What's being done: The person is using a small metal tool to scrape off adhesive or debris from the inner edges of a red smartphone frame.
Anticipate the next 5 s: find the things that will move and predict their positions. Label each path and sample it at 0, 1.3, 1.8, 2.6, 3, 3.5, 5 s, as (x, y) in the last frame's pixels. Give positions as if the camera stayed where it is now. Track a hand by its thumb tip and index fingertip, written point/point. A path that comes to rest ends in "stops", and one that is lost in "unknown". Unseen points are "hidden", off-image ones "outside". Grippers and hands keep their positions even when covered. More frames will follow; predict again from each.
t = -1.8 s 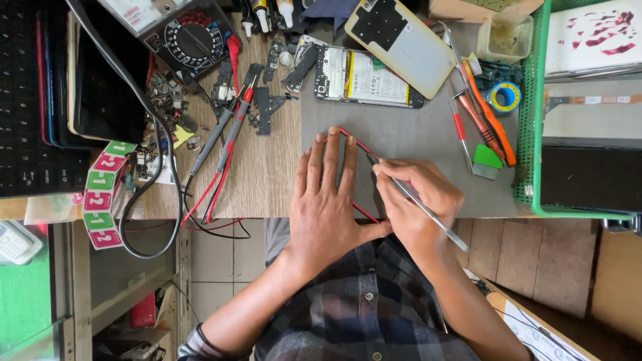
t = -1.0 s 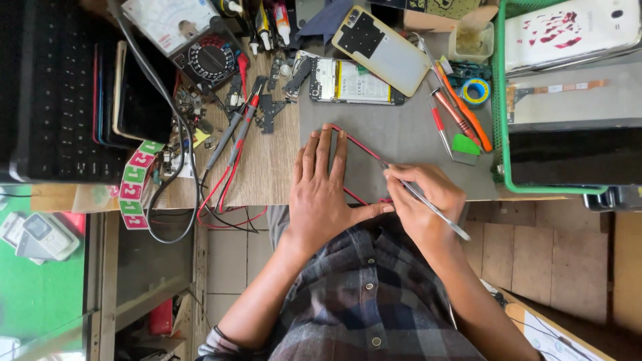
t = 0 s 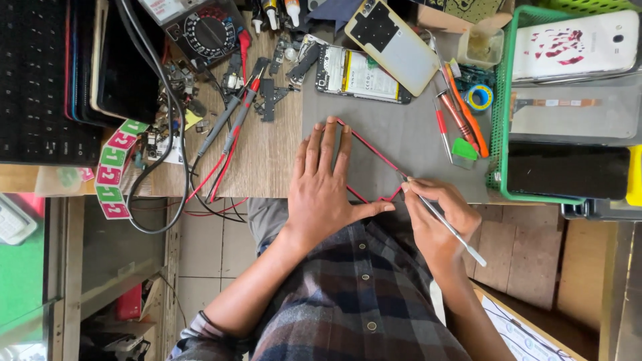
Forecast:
thin metal scraping tool: (442, 221) (446, 210) (444, 205) (440, 204) (442, 205) (440, 201) (395, 166)
left hand: (396, 209)/(347, 129) (396, 203)/(349, 123) (396, 202)/(349, 123) (397, 201)/(350, 122) (397, 202)/(349, 122) (397, 201)/(350, 123) (386, 198)/(327, 118)
right hand: (407, 186)/(412, 188) (410, 179)/(413, 178) (403, 172)/(408, 174) (401, 170)/(407, 171) (399, 172)/(406, 172) (400, 171)/(406, 170) (362, 138)/(362, 138)

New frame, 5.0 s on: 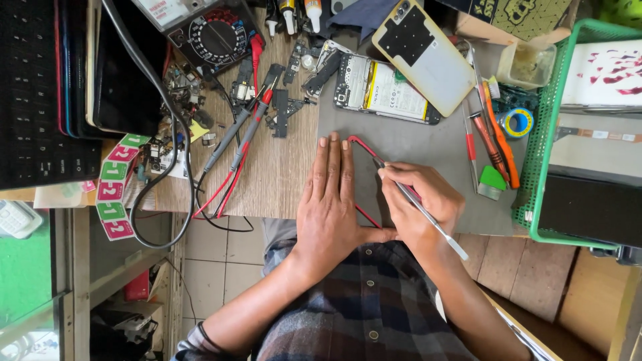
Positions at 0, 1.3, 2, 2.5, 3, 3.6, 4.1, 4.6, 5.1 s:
thin metal scraping tool: (420, 208) (406, 194) (438, 226) (422, 214) (408, 203) (420, 213) (418, 210) stops
right hand: (385, 171)/(385, 173) (374, 157)/(371, 160) (402, 188)/(401, 188) (388, 174)/(388, 178) (374, 164)/(377, 167) (382, 174)/(385, 178) (380, 169)/(385, 175) stops

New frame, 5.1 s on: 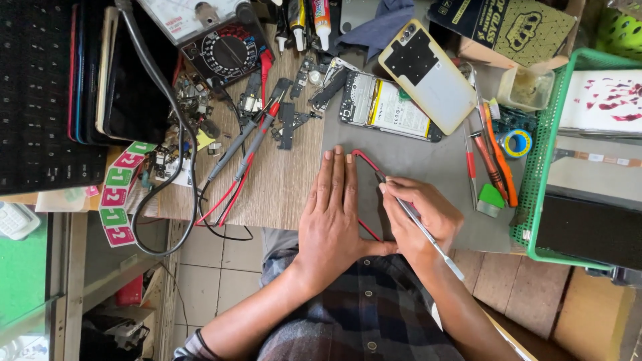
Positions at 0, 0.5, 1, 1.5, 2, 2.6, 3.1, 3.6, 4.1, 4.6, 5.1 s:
thin metal scraping tool: (419, 225) (417, 225) (416, 221) (417, 221) (415, 215) (414, 215) (412, 213) (418, 215) (418, 213) (412, 211) (427, 228)

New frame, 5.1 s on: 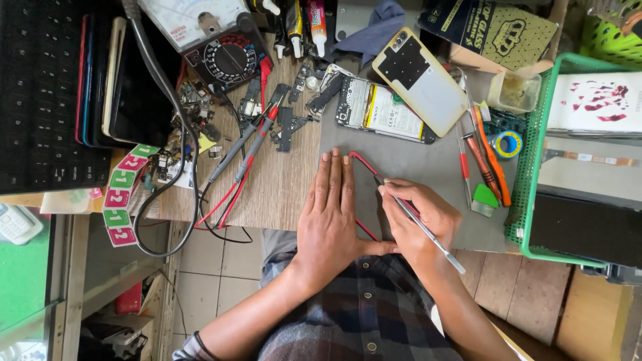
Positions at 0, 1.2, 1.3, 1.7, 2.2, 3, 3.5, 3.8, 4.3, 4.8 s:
red smartphone frame: (371, 204) (380, 204) stops
thin metal scraping tool: (420, 225) (457, 222) (456, 221) (474, 235) (464, 244) (461, 234) (464, 235) (462, 234) (463, 230) (466, 226)
left hand: (406, 250)/(348, 160) (398, 244)/(375, 176) (397, 222)/(373, 173) (388, 194)/(383, 165) (389, 193)/(389, 178) (391, 200)/(388, 175) (391, 213)/(394, 185) (391, 216)/(393, 188) (396, 221)/(396, 192) (402, 233)/(402, 201)
right hand: (384, 190)/(387, 191) (411, 191)/(414, 186) (412, 190)/(414, 186) (431, 201)/(434, 190) (420, 206)/(423, 195) (417, 207)/(422, 195) (417, 208)/(423, 193) (418, 207)/(423, 191) (419, 212)/(425, 191) (425, 223)/(424, 187)

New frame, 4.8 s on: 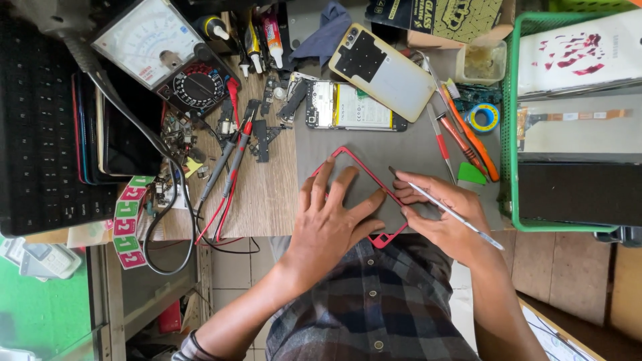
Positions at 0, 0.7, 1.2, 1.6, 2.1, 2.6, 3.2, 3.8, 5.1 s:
thin metal scraping tool: (445, 208) (438, 240) (433, 239) (432, 241) (432, 238) (430, 235) (436, 246) (446, 259) (457, 258)
left hand: (386, 224)/(381, 192) (389, 224)/(361, 164) stops
right hand: (406, 210)/(397, 175) (402, 213)/(406, 203) (398, 207)/(405, 207) (396, 208)/(403, 210) (396, 207)/(404, 209) (394, 204)/(399, 205) (400, 213)/(408, 213) (410, 224)/(416, 221) (419, 228)/(423, 224)

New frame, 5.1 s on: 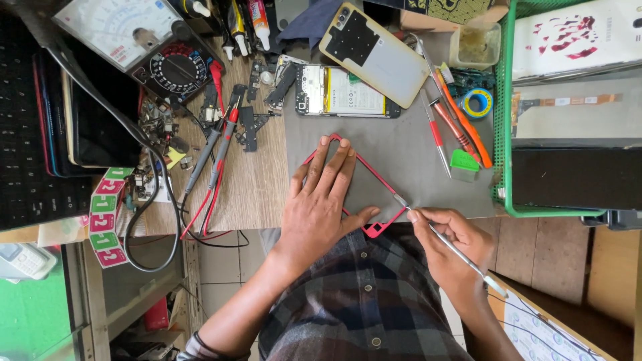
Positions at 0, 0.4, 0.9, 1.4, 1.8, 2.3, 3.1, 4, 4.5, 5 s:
red smartphone frame: (355, 186) (355, 185) (352, 185) (349, 187) (348, 191) stops
thin metal scraping tool: (450, 245) (442, 237) (393, 190) (389, 170) (392, 190) (380, 196) (373, 197) (380, 191) (403, 170) (408, 170)
left hand: (380, 207)/(353, 154) (381, 209)/(352, 154) (379, 209)/(323, 145) (373, 212)/(324, 144) (357, 224)/(336, 141) (360, 223)/(334, 141) (360, 222)/(333, 140) (356, 219)/(316, 134) (319, 170)/(308, 155) (317, 169)/(306, 153)
right hand: (412, 216)/(417, 212) (405, 209)/(409, 202) (359, 163)/(363, 164) (349, 149)/(357, 150) (362, 160)/(366, 160) (357, 157)/(361, 169) (353, 157)/(358, 169) (356, 158)/(357, 162) (358, 153)/(359, 150) (360, 150)/(363, 152)

